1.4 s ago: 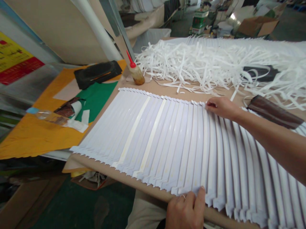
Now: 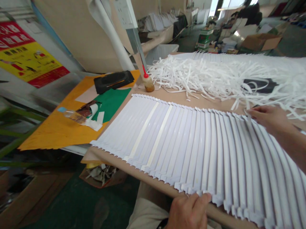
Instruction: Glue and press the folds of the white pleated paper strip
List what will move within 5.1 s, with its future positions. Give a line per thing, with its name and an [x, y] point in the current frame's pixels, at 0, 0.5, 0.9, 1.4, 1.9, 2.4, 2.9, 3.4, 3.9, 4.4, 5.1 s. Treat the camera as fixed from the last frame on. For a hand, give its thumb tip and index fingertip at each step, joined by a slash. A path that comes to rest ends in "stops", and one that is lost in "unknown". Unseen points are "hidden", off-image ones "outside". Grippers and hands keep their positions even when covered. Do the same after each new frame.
thin white paper strip: [249, 117] [254, 166] [263, 176] [251, 173] [211, 177] [206, 166] [204, 158] [203, 147] [202, 146] stops
left hand: [199, 206]/[210, 198] [244, 199]/[242, 198] [238, 217]/outside [223, 218]/[220, 227] [194, 206]/[198, 205] [192, 203]/[197, 191] [193, 200]/[198, 186] [193, 200]/[198, 186] [192, 199]/[197, 186] [191, 201]/[197, 186] [191, 198]/[196, 185]
right hand: [248, 112]/[250, 115] [248, 191]/[251, 198] [271, 160]/[267, 160] [225, 221]/[217, 214] [206, 181]/[209, 182] [203, 169]/[205, 170] [204, 160]/[206, 161] [204, 141]/[205, 142] [205, 133]/[206, 134] [205, 117]/[206, 117] [204, 114]/[205, 115]

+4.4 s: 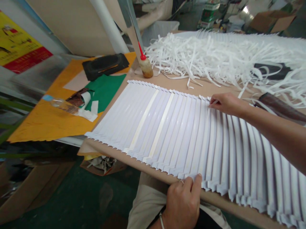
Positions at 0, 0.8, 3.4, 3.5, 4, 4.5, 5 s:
thin white paper strip: hidden hidden [249, 219] [250, 224] [213, 198] [199, 166] [197, 157]
left hand: [194, 190]/[201, 176] [194, 188]/[201, 175] [235, 219]/[225, 225] [230, 216]/[231, 227] [207, 201]/[208, 209] [188, 193]/[191, 193] [189, 188]/[195, 175]
right hand: [210, 106]/[211, 106] [209, 103]/[209, 104] [261, 187]/[243, 163] [226, 221]/[213, 197] [210, 196]/[209, 197] [202, 160]/[205, 161] [200, 154]/[206, 156]

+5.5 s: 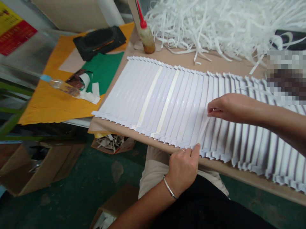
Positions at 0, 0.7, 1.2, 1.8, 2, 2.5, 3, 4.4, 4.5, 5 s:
thin white paper strip: [207, 118] [207, 109] [207, 105] [207, 106] [206, 107] [206, 109] [210, 109] [210, 109] [210, 109] hidden
thin white paper strip: hidden hidden hidden hidden hidden hidden [274, 83] [203, 135] [202, 134] [201, 131]
left hand: [195, 156]/[199, 145] [194, 154]/[199, 145] [193, 154]/[199, 145] [191, 154]/[198, 145] [192, 153]/[198, 144] [190, 152]/[198, 143] [195, 156]/[201, 146] [189, 156]/[190, 163] [187, 156]/[189, 161] [190, 153]/[195, 144]
right hand: [209, 115]/[212, 115] [209, 102]/[211, 103] [213, 85]/[215, 85] [214, 78]/[213, 79] [212, 79]/[213, 80] [209, 88]/[209, 89] [256, 92]/[253, 89] [200, 136]/[202, 137] [200, 134]/[202, 136] [199, 132]/[201, 133]

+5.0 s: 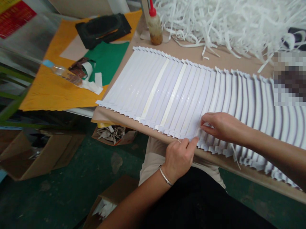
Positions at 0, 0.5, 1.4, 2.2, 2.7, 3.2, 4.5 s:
thin white paper strip: [205, 125] [208, 113] [208, 99] [207, 103] [206, 106] [206, 106] hidden
thin white paper strip: hidden hidden hidden hidden hidden [243, 59] [202, 130]
left hand: [193, 146]/[198, 138] [192, 145]/[197, 137] [191, 144]/[197, 137] [191, 143]/[197, 137] [189, 142]/[194, 137] [191, 144]/[199, 140] [188, 148]/[190, 153]
right hand: [203, 127]/[204, 128] [209, 112]/[211, 113] [212, 89]/[214, 90] [214, 75]/[214, 77] [218, 57]/[217, 56] [238, 67]/[241, 72] [198, 133]/[200, 134]

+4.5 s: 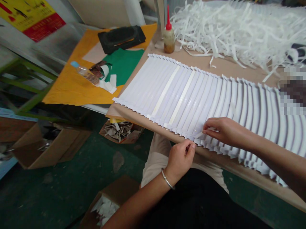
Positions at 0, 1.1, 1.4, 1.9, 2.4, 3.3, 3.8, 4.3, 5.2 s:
thin white paper strip: [208, 129] [206, 113] [208, 105] [206, 108] [207, 104] [207, 107] [209, 109] [209, 109] hidden
thin white paper strip: hidden hidden hidden hidden hidden hidden [220, 65] [248, 114] [207, 134]
left hand: [194, 145]/[196, 151] [191, 144]/[195, 134] [191, 142]/[195, 134] [190, 142]/[195, 134] [189, 141]/[195, 134] [188, 139]/[194, 133] [184, 140]/[190, 134] [234, 149]/[235, 142] [199, 148]/[199, 160]
right hand: [204, 132]/[205, 134] [207, 110]/[207, 113] [212, 97]/[212, 99] [211, 98]/[211, 100] [216, 81]/[218, 82] [215, 73]/[216, 74] [224, 70]/[224, 72] [248, 146]/[243, 147] [205, 139]/[206, 141]

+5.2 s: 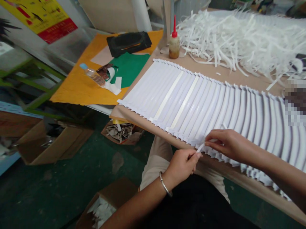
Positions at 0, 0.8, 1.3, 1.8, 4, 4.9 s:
thin white paper strip: [209, 141] [201, 127] [209, 110] [205, 110] [213, 117] [213, 117]
left hand: [201, 154]/[200, 166] [188, 146]/[192, 137] [187, 144]/[191, 135] [187, 143]/[191, 135] [183, 144]/[189, 143] [218, 159]/[213, 169]
right hand: [207, 145]/[207, 147] [198, 127]/[199, 129] [210, 106]/[212, 107] [209, 102]/[209, 104] [224, 75]/[223, 79] [224, 168]/[211, 158]

